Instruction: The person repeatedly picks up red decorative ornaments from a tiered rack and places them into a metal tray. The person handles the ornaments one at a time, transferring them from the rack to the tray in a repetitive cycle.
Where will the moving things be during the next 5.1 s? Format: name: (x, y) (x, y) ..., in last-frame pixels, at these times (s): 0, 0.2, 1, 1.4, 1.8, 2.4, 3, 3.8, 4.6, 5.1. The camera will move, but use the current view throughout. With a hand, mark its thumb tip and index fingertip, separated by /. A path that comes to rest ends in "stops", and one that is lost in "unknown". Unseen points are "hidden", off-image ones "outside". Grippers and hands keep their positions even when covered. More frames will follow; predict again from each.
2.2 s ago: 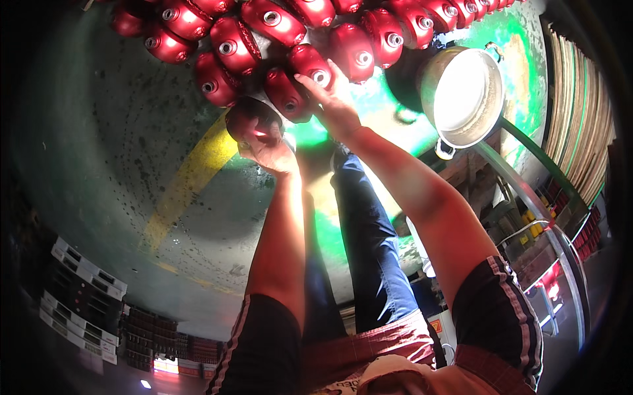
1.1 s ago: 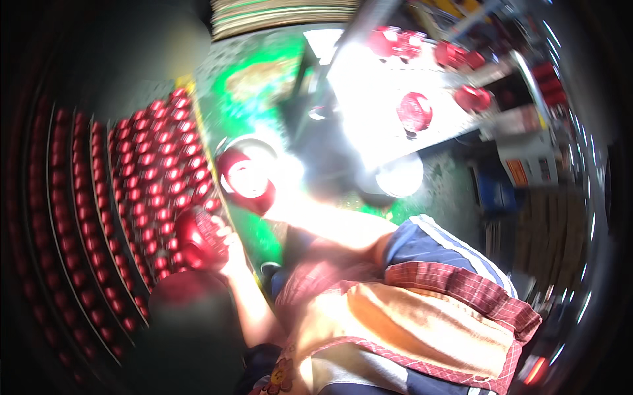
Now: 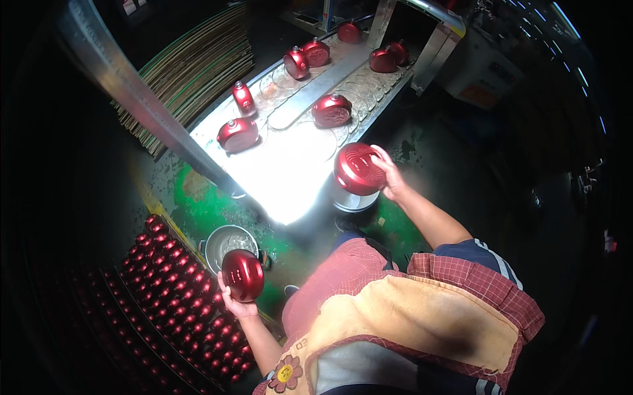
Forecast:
red round bottle ornament: (242, 275) (286, 195) (332, 99) (347, 90) (343, 98) hidden hidden hidden hidden hidden
red round bottle ornament: (360, 168) (396, 98) (357, 78) (359, 82) (361, 83) hidden hidden hidden hidden hidden
red round bottle ornament: (258, 334) (258, 334) (258, 334) (258, 334) (258, 334) (258, 334) (254, 338) (230, 294) (205, 308) (240, 264)
red round bottle ornament: (236, 316) (236, 316) (236, 316) (236, 316) (236, 316) (236, 316) (230, 317) (225, 251) (214, 239) (351, 194)
left hand: (227, 289)/(221, 271) (278, 203)/(261, 190) (345, 116)/(334, 98) (357, 112)/(348, 94) (306, 257)/(302, 249) (273, 338)/(264, 343) (261, 328)/(251, 333) (224, 291)/(222, 283) (198, 323)/(193, 312) (265, 302)/(248, 285)
right hand: (372, 156)/(370, 146) (397, 105)/(403, 89) (354, 99)/(349, 75) (357, 93)/(366, 77) (328, 151)/(324, 133) (253, 314)/(242, 318) (239, 316)/(231, 321) (221, 245)/(215, 254) (213, 226)/(200, 242) (354, 174)/(345, 170)

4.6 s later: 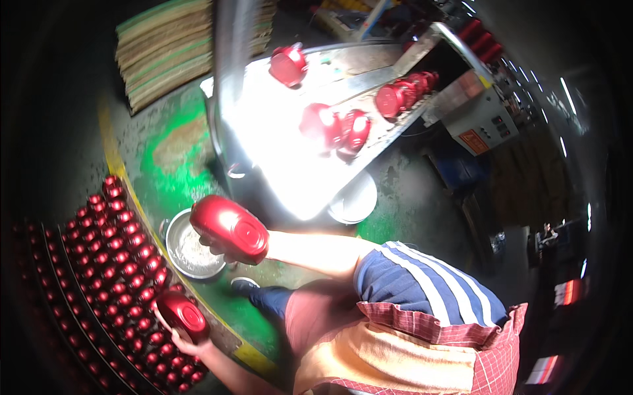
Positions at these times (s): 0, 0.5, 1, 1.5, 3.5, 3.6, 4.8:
red round bottle ornament: (182, 316) (251, 270) (349, 197) (333, 115) hidden hidden hidden
red round bottle ornament: (229, 229) (390, 205) (422, 115) (391, 94) hidden hidden hidden
red round bottle ornament: (214, 364) (214, 364) (214, 364) (214, 364) (214, 364) (214, 364) (205, 307)
red round bottle ornament: (189, 350) (189, 350) (189, 350) (189, 350) (189, 350) (189, 350) (213, 264)
left hand: (171, 335)/(162, 317) (287, 321)/(261, 296) (347, 201)/(324, 180) (346, 129)/(337, 107) (242, 358)/(230, 366) (239, 356)/(227, 364) (204, 307)/(203, 291)
right hand: (228, 210)/(205, 228) (406, 187)/(394, 181) (428, 113)/(433, 102) (391, 90)/(392, 77) (218, 340)/(206, 347) (214, 343)/(204, 351) (219, 244)/(214, 252)

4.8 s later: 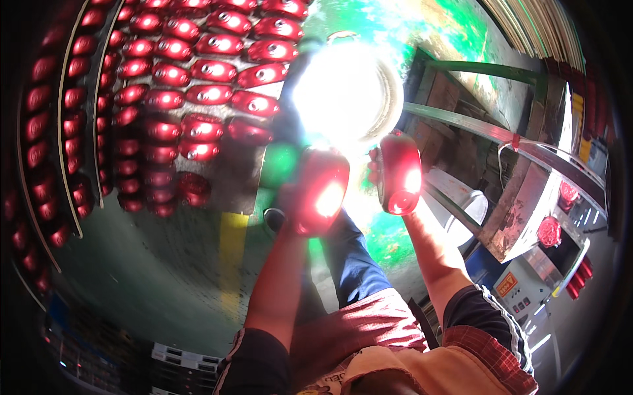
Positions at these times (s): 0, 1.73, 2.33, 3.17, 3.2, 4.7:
red round bottle ornament: (318, 192) (523, 265) (548, 223) (555, 242) (555, 242) hidden
red round bottle ornament: (399, 173) (553, 273) (555, 240) (559, 250) (559, 250) hidden
red round bottle ornament: (193, 189) (193, 189) (193, 189) (193, 189) (193, 189) (275, 228)
red round bottle ornament: (249, 130) (249, 130) (249, 130) (249, 130) (249, 130) (361, 187)
left hand: (304, 181)/(315, 155) (523, 259)/(535, 240) (530, 226)/(546, 211) (469, 255)/(468, 244) (457, 257)/(456, 246) (247, 244)/(243, 209)
right hand: (408, 151)/(388, 145) (544, 253)/(552, 252) (544, 221)/(551, 218) (519, 243)/(525, 241) (516, 244)/(523, 242) (382, 183)/(369, 157)

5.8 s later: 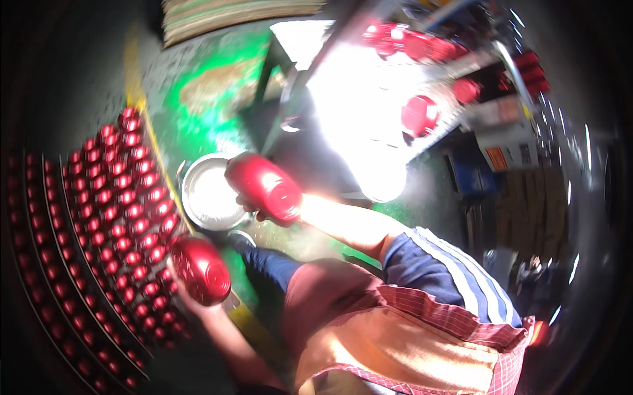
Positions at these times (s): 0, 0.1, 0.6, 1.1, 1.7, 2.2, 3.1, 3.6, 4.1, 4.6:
red round bottle ornament: (201, 269) (215, 301) (346, 310) (436, 103) (446, 94) (460, 91) hidden hidden hidden hidden
red round bottle ornament: (264, 188) (327, 209) (501, 203) (509, 107) (529, 96) (529, 96) hidden hidden hidden hidden
red round bottle ornament: (196, 335) (196, 335) (196, 335) (196, 335) (196, 335) (196, 335) (196, 335) (196, 335) (201, 338) (237, 349)
red round bottle ornament: (183, 285) (183, 285) (183, 285) (183, 285) (183, 285) (183, 285) (183, 285) (183, 285) (185, 287) (229, 298)
red round bottle ornament: (419, 115) (419, 115) (419, 115) (419, 115) (437, 90) (474, 89) hidden hidden hidden hidden
left hand: (187, 273)/(175, 255) (181, 310)/(170, 282) (301, 315)/(272, 289) (430, 116)/(427, 91) (445, 115)/(448, 97) (448, 159)/(444, 150) (283, 356)/(280, 354) (201, 330)/(192, 339) (204, 335)/(193, 342) (235, 364)/(219, 358)
right hand: (263, 170)/(243, 182) (298, 166)/(281, 175) (464, 182)/(462, 170) (454, 101)/(461, 90) (435, 96)/(444, 89) (468, 97)/(476, 90) (248, 303)/(238, 299) (207, 293)/(191, 297) (196, 293)/(183, 294) (232, 305)/(216, 274)

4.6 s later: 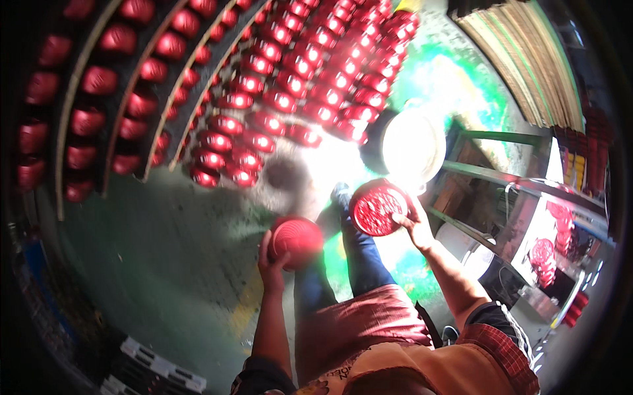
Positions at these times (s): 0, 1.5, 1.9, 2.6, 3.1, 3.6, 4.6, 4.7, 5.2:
red round bottle ornament: (296, 242) (438, 168) (493, 222) (543, 291) (549, 273) (547, 261) (550, 276) stops
red round bottle ornament: (380, 207) (508, 236) (508, 286) (533, 249) (552, 278) (552, 278) (552, 278) (552, 278) hidden
red round bottle ornament: hidden (497, 207) (497, 207) (497, 207) (514, 222) (520, 234) (528, 265) stops
red round bottle ornament: hidden hidden (520, 221) (520, 221) (520, 221) (520, 221) (537, 269) (539, 271) (545, 276)
red round bottle ornament: hidden hidden hidden (572, 245) (572, 245) (572, 245) (566, 226) stops
left hand: (287, 253)/(269, 231) (447, 173)/(460, 169) (507, 238)/(500, 221) (554, 287)/(555, 261) (550, 272)/(558, 258) (540, 271)/(547, 266) (565, 226)/(567, 221) stops
right hand: (393, 216)/(400, 185) (532, 253)/(528, 240) (528, 305)/(530, 302) (543, 264)/(549, 263) (543, 266)/(552, 261) (542, 263)/(546, 264) (536, 274)/(540, 274) (537, 276)/(541, 277) (542, 274)/(546, 269)

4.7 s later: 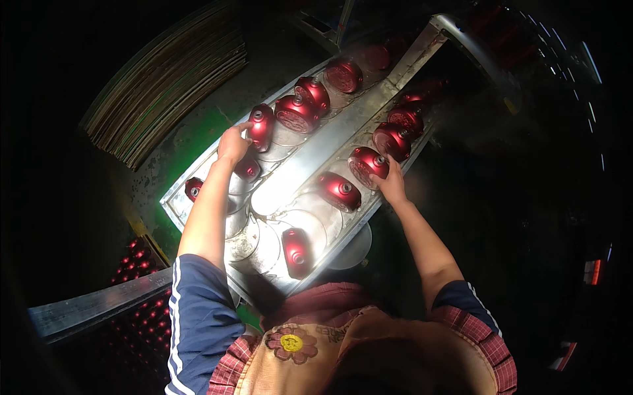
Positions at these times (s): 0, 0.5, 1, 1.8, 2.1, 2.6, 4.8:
red round bottle ornament: (339, 191) (363, 159) (422, 117) hidden hidden hidden hidden
red round bottle ornament: (369, 165) (391, 143) hidden hidden hidden hidden hidden
red round bottle ornament: (260, 126) (252, 132) (283, 123) (284, 121) hidden hidden hidden
left hand: (249, 141)/(250, 122) (250, 128)/(248, 117) (270, 121)/(263, 104) (286, 101)/(281, 83) (279, 99)/(276, 90) (304, 100)/(301, 86) (332, 376)/(326, 373)
right hand: (372, 176)/(389, 155) (362, 172)/(371, 145) (381, 156)/(393, 129) (402, 150)/(408, 126) (431, 136)/(439, 115) (381, 176)/(378, 149) (348, 300)/(339, 298)

